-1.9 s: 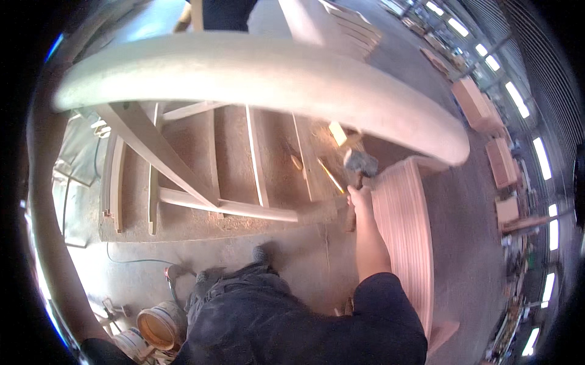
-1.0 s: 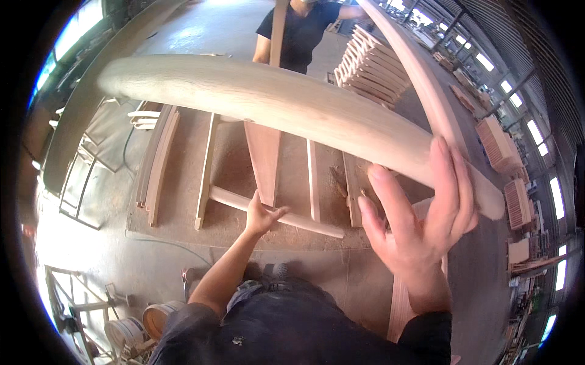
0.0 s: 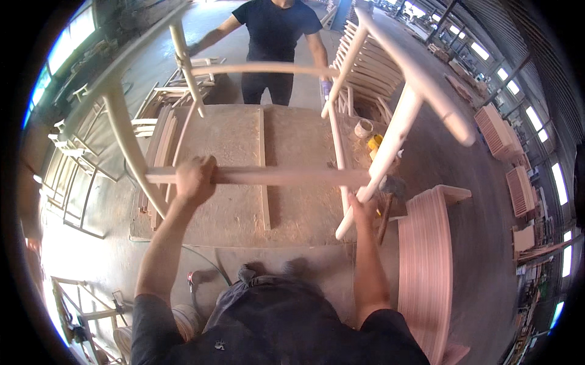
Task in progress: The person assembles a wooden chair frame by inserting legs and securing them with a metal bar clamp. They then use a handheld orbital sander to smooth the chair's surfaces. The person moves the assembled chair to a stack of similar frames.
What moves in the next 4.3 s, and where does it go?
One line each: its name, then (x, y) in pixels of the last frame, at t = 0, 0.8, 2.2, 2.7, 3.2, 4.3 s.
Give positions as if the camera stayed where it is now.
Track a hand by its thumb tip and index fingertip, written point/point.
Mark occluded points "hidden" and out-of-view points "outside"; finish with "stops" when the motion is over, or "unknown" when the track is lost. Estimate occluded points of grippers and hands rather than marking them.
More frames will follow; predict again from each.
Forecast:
wooden armchair frame: (265, 164) (238, 178) (248, 183) stops
long metal bar clamp: hidden hidden outside outside outside (255, 249)
left hand: (209, 175)/(209, 167) (226, 221)/(215, 195) outside outside outside (100, 249)/(105, 237)
right hand: (351, 195)/(356, 192) (345, 201)/(352, 197) outside outside (281, 343)/(275, 350) (404, 205)/(397, 200)

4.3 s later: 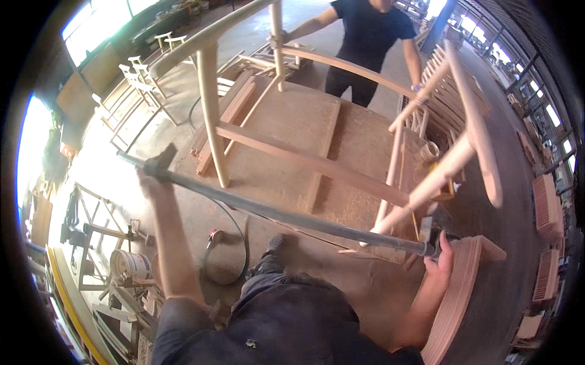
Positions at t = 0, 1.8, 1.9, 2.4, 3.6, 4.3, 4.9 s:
long metal bar clamp: (288, 217) (297, 186) (298, 186) (320, 195) (323, 199) (310, 193) (301, 186)
left hand: (138, 165)/(148, 157) (198, 138)/(194, 136) (200, 137)/(197, 135) (190, 134)/(195, 133) (187, 131)/(192, 130) (190, 136)/(197, 134) (189, 134)/(196, 133)
right hand: (444, 234)/(440, 228) (444, 226)/(439, 222) (445, 228)/(439, 223) (438, 225)/(437, 219) (434, 222)/(431, 220) (439, 221)/(437, 219) (446, 229)/(443, 225)

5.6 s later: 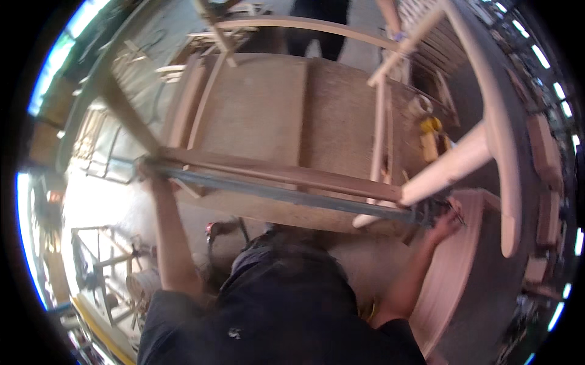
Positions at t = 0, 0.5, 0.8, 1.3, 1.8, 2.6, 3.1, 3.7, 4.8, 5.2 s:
wooden armchair frame: (285, 169) (285, 169) (285, 169) (285, 169) (283, 159) (285, 153) (280, 151) (287, 153) (280, 157) (293, 163)
long metal bar clamp: (288, 196) (298, 200) (322, 201) (390, 208) (305, 188) (296, 191) (296, 199) (309, 187) (308, 189) (303, 193)
left hand: (146, 158)/(151, 153) (154, 160)/(158, 157) (314, 206)/(287, 156) (367, 200)/(374, 186) (363, 199)/(372, 182) (375, 195)/(377, 184) (376, 194)/(378, 181) (369, 197)/(373, 183) (368, 198)/(373, 183) (384, 198)/(383, 186)
right hand: (455, 208)/(452, 203) (450, 195)/(451, 198) (448, 190)/(454, 184) (439, 204)/(447, 189) (428, 198)/(430, 194) (440, 225)/(452, 206) (454, 207)/(448, 203) (452, 169)/(454, 164) (429, 201)/(429, 195) (450, 204)/(447, 222)

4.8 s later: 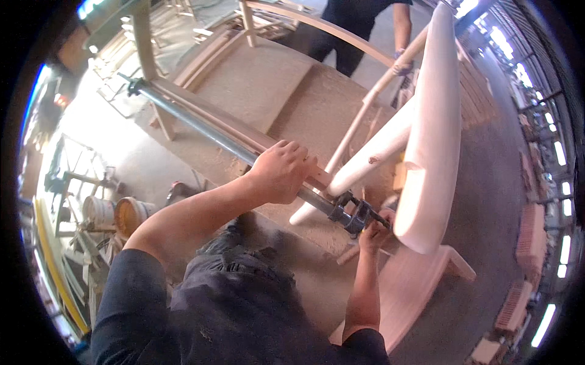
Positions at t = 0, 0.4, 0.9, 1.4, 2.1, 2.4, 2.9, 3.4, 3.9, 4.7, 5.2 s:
black rubber mallet with wooden handle: (352, 251) (352, 251) (352, 251) (352, 251) (352, 251) (352, 251) (352, 251) (352, 251) (352, 251) (342, 255) (280, 263)
wooden armchair frame: (242, 128) (237, 128) (235, 123) (223, 114) (233, 126) (242, 129) (240, 131) (248, 136) (241, 128) (254, 135) (237, 130)
long metal bar clamp: (247, 155) (251, 160) (252, 153) (250, 146) (242, 150) (249, 155) (245, 162) (248, 168) (246, 155) stops
left hand: (297, 181)/(306, 167) (312, 185)/(315, 173) (275, 169)/(283, 152) (292, 171)/(293, 158) (269, 165)/(274, 153) (291, 188)/(303, 166) (300, 180)/(303, 169) (304, 178)/(307, 171) (285, 173)/(303, 150) (262, 166)/(268, 143) (265, 178)/(270, 161)
right hand: (373, 220)/(378, 217) (396, 229)/(388, 248) (392, 230)/(397, 220) (406, 236)/(406, 234) (373, 251)/(393, 232) (388, 233)/(395, 226) (400, 230)/(389, 223) (393, 226)/(392, 220) (379, 227)/(387, 233) (340, 253)/(340, 260) (281, 275)/(283, 278)

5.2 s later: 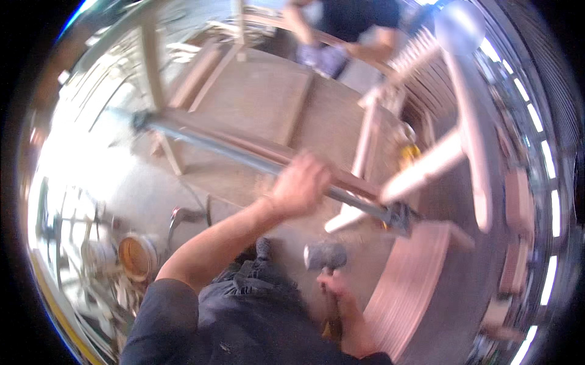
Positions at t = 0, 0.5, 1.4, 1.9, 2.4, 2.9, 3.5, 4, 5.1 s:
black rubber mallet with wooden handle: (326, 267) (145, 199) (146, 148) (103, 153) (140, 174) (149, 200) (118, 164) (142, 149) (141, 151)
wooden armchair frame: (274, 151) (260, 132) (263, 132) (267, 138) (266, 144) (270, 147) (275, 140) (282, 150) (285, 158)
left hand: (318, 195)/(322, 179) (184, 208)/(205, 207) (168, 181)/(165, 181) (126, 166)/(125, 172) (159, 205)/(159, 200) (166, 229)/(164, 229) (138, 178)/(141, 183) (157, 152)/(155, 163) (166, 188)/(162, 187)
right hand: (319, 278)/(322, 280) (199, 233)/(203, 217) (248, 145)/(281, 157) (246, 143)/(278, 157) (245, 142)/(278, 154) (246, 142)/(278, 155) (253, 144)/(287, 156) (251, 145)/(286, 159) (371, 248)/(369, 247)

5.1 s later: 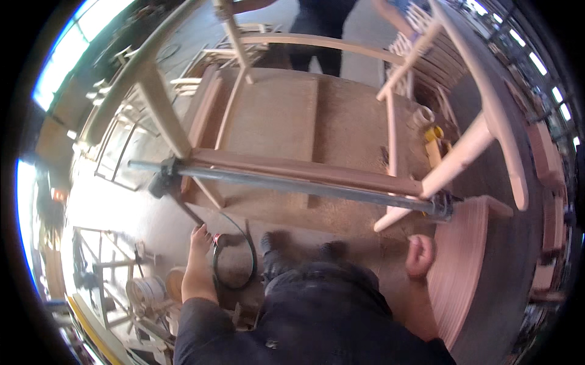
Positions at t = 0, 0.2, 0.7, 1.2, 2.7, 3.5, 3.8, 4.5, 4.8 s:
wooden armchair frame: (311, 171) (311, 171) (311, 171) (311, 171) (299, 163) (303, 168) (302, 170) (309, 173) (308, 174)
long metal bar clamp: (306, 189) (306, 189) (306, 189) (313, 193) (292, 179) (300, 188) (299, 193) stops
left hand: (204, 223)/(200, 221) (210, 219)/(196, 220) (208, 201)/(188, 205) (190, 200)/(189, 206) (392, 195)/(394, 184) (395, 194)/(396, 179) (385, 199)/(390, 180) (388, 198)/(389, 183) (388, 192)/(391, 182)
right hand: (417, 241)/(415, 240) (469, 241)/(467, 237) (468, 238)/(471, 231) (467, 203)/(456, 209) (454, 171)/(451, 173) (479, 181)/(473, 188) (481, 201)/(471, 210) (460, 181)/(456, 189) (451, 190)/(454, 206)

